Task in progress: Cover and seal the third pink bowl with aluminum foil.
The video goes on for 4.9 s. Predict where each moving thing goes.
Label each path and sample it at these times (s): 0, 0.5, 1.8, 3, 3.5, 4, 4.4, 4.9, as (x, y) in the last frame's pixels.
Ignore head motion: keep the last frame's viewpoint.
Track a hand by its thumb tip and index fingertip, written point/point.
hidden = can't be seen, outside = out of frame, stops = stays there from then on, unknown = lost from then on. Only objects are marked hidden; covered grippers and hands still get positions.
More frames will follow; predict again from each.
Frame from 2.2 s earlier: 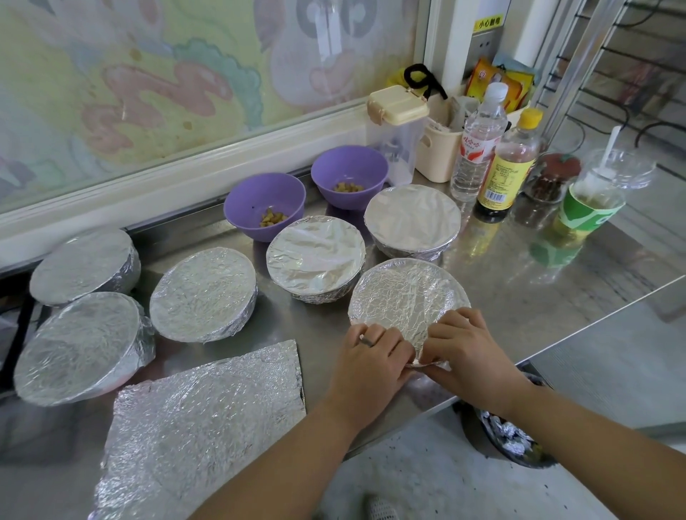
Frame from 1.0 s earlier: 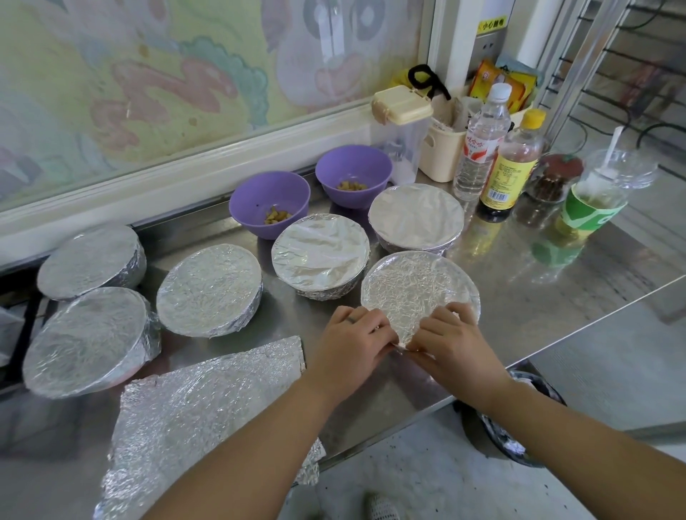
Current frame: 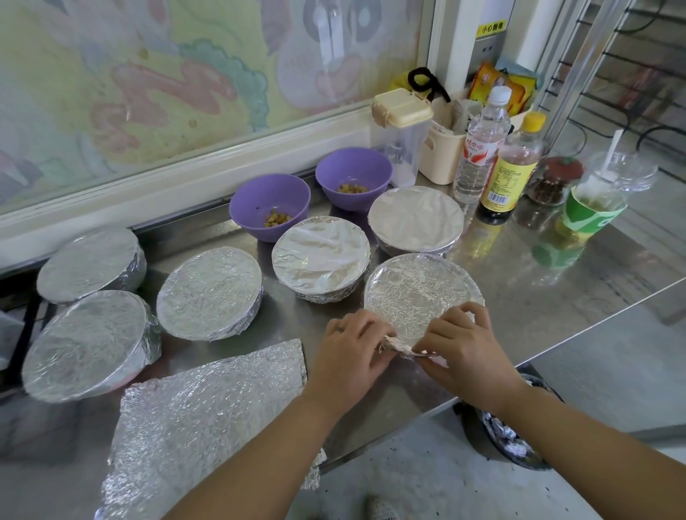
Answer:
left hand: (393, 351)/(389, 338) (402, 357)/(402, 350) (377, 345)/(385, 337) (390, 329)/(396, 334) (381, 331)/(388, 337) (377, 334)/(383, 338) (376, 332)/(383, 337) (380, 318)/(381, 356)
right hand: (417, 355)/(421, 357) (410, 362)/(419, 361) (397, 352)/(406, 342) (409, 349)/(413, 350) (412, 348)/(419, 354) (410, 348)/(419, 353) (411, 351)/(417, 352) (402, 353)/(409, 356)

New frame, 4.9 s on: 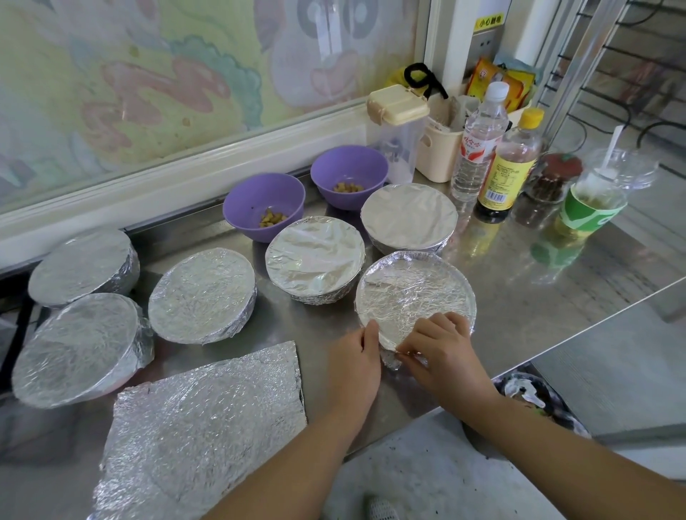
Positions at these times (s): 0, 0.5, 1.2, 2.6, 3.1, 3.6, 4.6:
foil-covered bowl: (416, 303) (411, 304) (410, 307) (411, 326) (409, 334) stops
left hand: (374, 320)/(375, 359) (370, 327)/(378, 360) (357, 304)/(343, 337) (359, 296)/(343, 313) (356, 299)/(342, 314) (355, 299)/(342, 315) (338, 295)/(333, 318)
right hand: (398, 355)/(404, 358) (395, 356)/(399, 360) (396, 358)/(402, 362) (440, 282)/(438, 284) (433, 292)/(428, 305) (446, 290)/(447, 313) (442, 280)/(462, 300)

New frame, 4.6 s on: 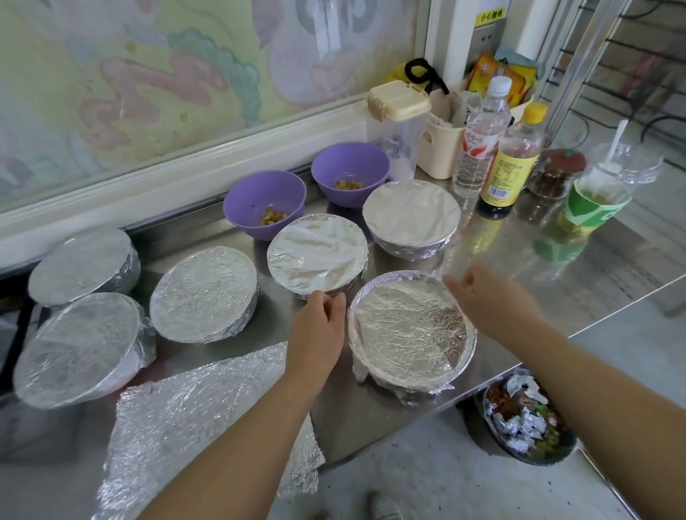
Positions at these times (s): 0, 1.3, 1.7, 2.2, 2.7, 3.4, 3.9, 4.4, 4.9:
left hand: (340, 294)/(335, 318) (351, 356)/(333, 314) (348, 349)/(342, 344) (350, 346)/(351, 344) (357, 343)/(359, 346) (362, 343)/(364, 345) (355, 316)/(367, 315) (363, 332)/(376, 316) (348, 342)/(352, 324)
right hand: (445, 278)/(464, 298) (355, 363)/(365, 269) (355, 363)/(365, 270) (355, 363)/(365, 268) (355, 361)/(365, 268) (352, 359)/(367, 267) (358, 324)/(404, 256) (364, 336)/(403, 261) (364, 357)/(380, 266)

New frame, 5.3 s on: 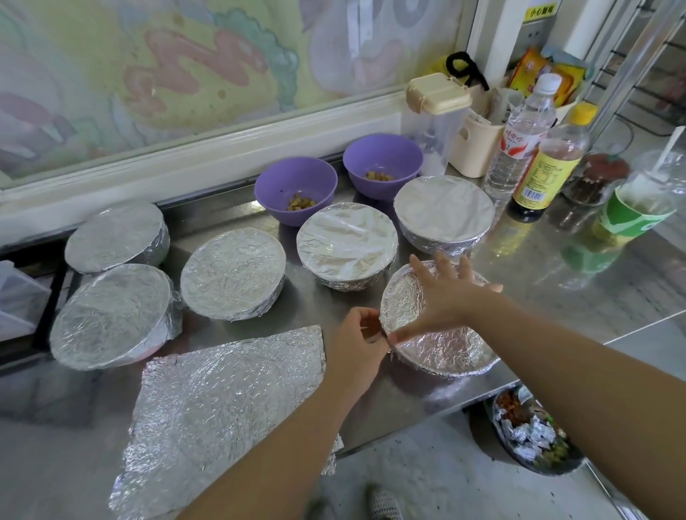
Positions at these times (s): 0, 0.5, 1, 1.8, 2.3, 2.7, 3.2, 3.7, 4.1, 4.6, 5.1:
foil-covered bowl: (443, 318) (442, 318) (441, 319) (442, 320) (441, 320) (432, 333) (435, 340) (427, 338) (429, 333) (428, 327) (426, 328)
left hand: (392, 338)/(380, 318) (387, 337)/(381, 335) (384, 349)/(397, 343) (382, 318)/(385, 333) (379, 304)/(374, 321) (382, 311)/(383, 331) (380, 307)/(393, 324) (371, 298)/(371, 299) (372, 295)/(387, 309) (364, 352)/(370, 351) (395, 368)/(398, 363)
right hand: (389, 347)/(410, 259) (387, 345)/(411, 259) (386, 345)/(412, 259) (385, 345)/(413, 259) (383, 342)/(415, 260) (416, 287)/(429, 273) (448, 284)/(438, 295) (444, 278)/(436, 275) (453, 281)/(449, 301) (378, 325)/(401, 257) (372, 349)/(397, 263)

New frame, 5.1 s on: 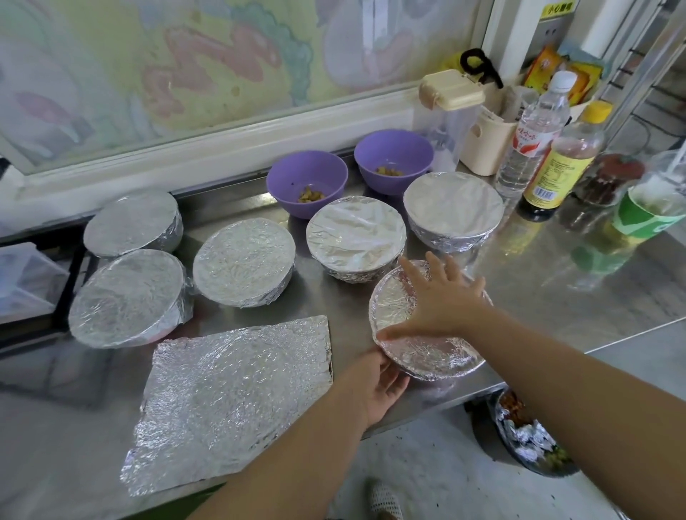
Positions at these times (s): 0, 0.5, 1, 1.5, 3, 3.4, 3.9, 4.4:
foil-covered bowl: (431, 321) (429, 319) (428, 319) (429, 320) (432, 336) (435, 339) (437, 340) (431, 333)
left hand: (399, 359)/(402, 354) (372, 363)/(376, 352) (386, 321)/(400, 327) (380, 319)/(394, 319) (376, 292)/(387, 278) (376, 296)/(387, 280) (379, 295)/(383, 276) (368, 299)/(370, 279)
right hand: (377, 339)/(404, 256) (393, 307)/(428, 251) (388, 306)/(418, 261) (402, 288)/(431, 252) (425, 281)/(420, 276) (424, 279)/(415, 271) (397, 283)/(391, 285) (403, 267)/(395, 254)

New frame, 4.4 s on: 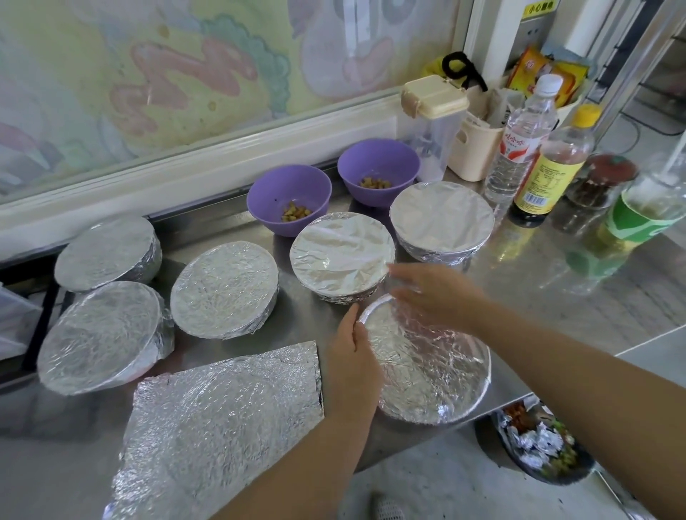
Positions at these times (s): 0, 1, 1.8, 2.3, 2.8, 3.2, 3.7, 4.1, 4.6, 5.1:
left hand: (357, 324)/(359, 302) (369, 316)/(371, 298) (371, 315)/(368, 291) (357, 336)/(359, 318) (362, 314)/(371, 300) (369, 312)/(381, 308) (372, 315)/(385, 310) (360, 319)/(370, 318) (352, 322)/(357, 305) (353, 324)/(361, 305)
right hand: (392, 288)/(384, 273) (429, 301)/(419, 307) (469, 305)/(467, 292) (437, 296)/(424, 288) (455, 315)/(437, 319) (406, 296)/(403, 295) (396, 304)/(393, 306) (404, 280)/(402, 278) (458, 313)/(437, 313) (430, 291)/(422, 292)

